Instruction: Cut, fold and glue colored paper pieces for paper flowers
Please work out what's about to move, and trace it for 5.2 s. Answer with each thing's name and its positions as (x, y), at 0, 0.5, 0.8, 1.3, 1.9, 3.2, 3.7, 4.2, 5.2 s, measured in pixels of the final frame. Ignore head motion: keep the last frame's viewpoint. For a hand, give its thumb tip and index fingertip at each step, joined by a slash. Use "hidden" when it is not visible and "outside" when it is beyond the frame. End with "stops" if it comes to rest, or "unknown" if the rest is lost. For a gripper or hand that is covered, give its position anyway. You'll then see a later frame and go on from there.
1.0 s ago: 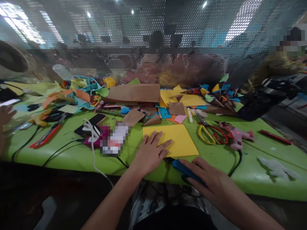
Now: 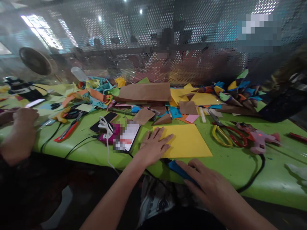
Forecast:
blue utility knife: (179, 170) (175, 169) (174, 174) (196, 172) (188, 99) hidden hidden hidden hidden
yellow paper sheet with creases: (182, 141) (182, 141) (182, 141) (182, 141) (182, 141) (198, 110) (196, 93) (190, 106) (172, 140)
flat yellow paper sheet: hidden hidden hidden hidden hidden (196, 112) (193, 97) (193, 103) (193, 103)
left hand: (169, 145)/(172, 135) (168, 145)/(172, 135) (168, 146)/(172, 135) (168, 146)/(172, 135) (169, 145)/(172, 135) (165, 113)/(164, 113) (172, 109)/(173, 109) (171, 109)/(170, 107) (178, 156)/(187, 152)
right hand: (188, 178)/(176, 163) (186, 177)/(173, 162) (185, 181)/(171, 167) (206, 180)/(191, 164) (188, 95)/(184, 95) (214, 103)/(215, 111) (210, 90)/(205, 97) unknown

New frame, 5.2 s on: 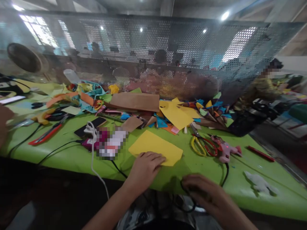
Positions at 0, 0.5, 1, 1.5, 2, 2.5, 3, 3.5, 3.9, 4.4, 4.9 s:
left hand: (159, 164)/(167, 160) (159, 151)/(158, 159) (155, 147)/(155, 151) (155, 144)/(154, 148) (155, 145)/(155, 139) (155, 146)/(156, 142) (154, 147)/(156, 143) (160, 155)/(166, 148) (167, 165)/(170, 148) (166, 162)/(169, 148) (165, 156)/(169, 145)
right hand: (190, 189)/(183, 186) (183, 157)/(178, 150) (182, 165)/(173, 154) (184, 167)/(172, 155) (186, 167)/(172, 155) (184, 169)/(172, 155) (183, 168)/(172, 154) (184, 168)/(171, 155) (186, 169)/(171, 155) (184, 164)/(177, 148) (176, 153)/(177, 148)

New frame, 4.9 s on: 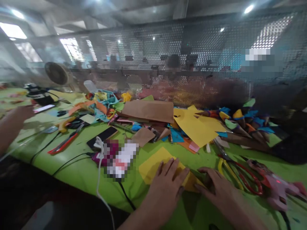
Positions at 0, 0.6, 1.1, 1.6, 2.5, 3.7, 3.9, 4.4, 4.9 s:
yellow paper sheet with creases: (166, 167) (176, 164) (170, 161) (168, 162) (171, 164) (170, 168) (170, 167) (170, 167) (171, 169)
left hand: (182, 185)/(189, 169) (189, 212)/(184, 199) (191, 178)/(188, 173) (193, 175)/(188, 170) (191, 173)/(188, 167) outside/(194, 189) (201, 227)/(193, 189) (197, 219)/(192, 189) (182, 211)/(179, 182)
right hand: (197, 181)/(198, 172) (204, 182)/(202, 165) (212, 194)/(211, 182) (214, 192)/(219, 204) (208, 190)/(209, 191) (194, 182)/(196, 180) (195, 181)/(196, 176) (200, 210)/(191, 189) (202, 215)/(194, 193)

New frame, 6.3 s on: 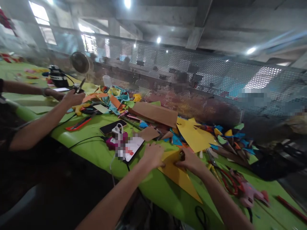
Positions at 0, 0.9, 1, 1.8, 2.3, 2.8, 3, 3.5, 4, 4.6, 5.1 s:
yellow paper sheet with creases: (178, 171) (179, 159) (179, 160) (192, 187) (181, 185) (177, 181) (174, 176) (176, 174) (175, 173) (176, 179) (175, 179)
left hand: (164, 166)/(165, 157) (165, 142)/(164, 145) (164, 142)/(163, 145) (183, 170)/(191, 172) (170, 168)/(176, 165) (156, 180)/(167, 181) (157, 181)/(167, 182) (165, 177)/(169, 163) (166, 175)/(167, 164) (167, 166)/(166, 155) (166, 167)/(166, 156)
right hand: (176, 164)/(178, 156) (187, 152)/(183, 149) (187, 153)/(183, 148) (208, 177)/(203, 165) (198, 187)/(189, 182) (207, 195)/(189, 182) (200, 188)/(189, 183) (199, 188)/(187, 178) (199, 186)/(184, 173) (200, 192)/(183, 177) (203, 192)/(184, 178)

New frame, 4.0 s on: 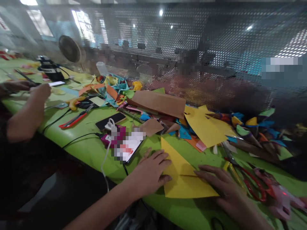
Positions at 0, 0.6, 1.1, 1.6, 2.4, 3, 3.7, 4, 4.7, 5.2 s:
yellow paper sheet with creases: (183, 174) (184, 180) (183, 181) (181, 175) (179, 165) (179, 161) (180, 162) (179, 164) (185, 167) (184, 167)
scissors with yellow and red handles: (242, 176) (242, 176) (242, 176) (242, 176) (242, 176) (242, 176) (242, 176) (242, 176) (242, 176) (236, 168)
left hand: (172, 177)/(173, 163) (173, 166)/(172, 151) (172, 166)/(172, 152) (171, 194)/(175, 181) (167, 171)/(165, 177) (175, 181)/(187, 175) (188, 206)/(190, 178) (167, 199)/(177, 179) (174, 175)/(181, 157) (173, 174)/(182, 159)
right hand: (213, 189)/(195, 173) (215, 195)/(193, 178) (219, 197)/(195, 179) (213, 191)/(195, 179) (195, 170)/(199, 175) (193, 169)/(198, 175) (196, 204)/(188, 179) (202, 201)/(192, 179) (216, 168)/(208, 157) (237, 174)/(229, 165)

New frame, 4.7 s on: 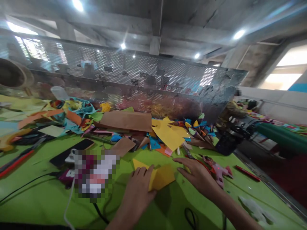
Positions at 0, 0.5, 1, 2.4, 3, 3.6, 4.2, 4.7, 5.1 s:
blue utility knife: hidden hidden hidden (175, 136) (198, 192) (203, 199) (203, 200) (199, 196) (200, 195)
yellow paper sheet with creases: (157, 176) (157, 176) (156, 177) (161, 187) (161, 183) (162, 183) (158, 181) (156, 178) hidden
scissors with yellow and red handles: (193, 158) (191, 162) (181, 152) stops
left hand: (150, 188)/(153, 168) (149, 188)/(155, 170) (149, 190)/(155, 171) (151, 208)/(157, 202) (152, 196)/(153, 192) (151, 181)/(152, 181) (163, 197)/(174, 188) (174, 202)/(174, 182) unknown
right hand: (178, 167)/(172, 160) (193, 166)/(188, 161) (182, 149)/(178, 146) (178, 145)/(179, 138) (208, 196)/(199, 188) (211, 207)/(197, 192) (210, 206)/(196, 193) (207, 202)/(195, 190) (210, 203)/(197, 190)

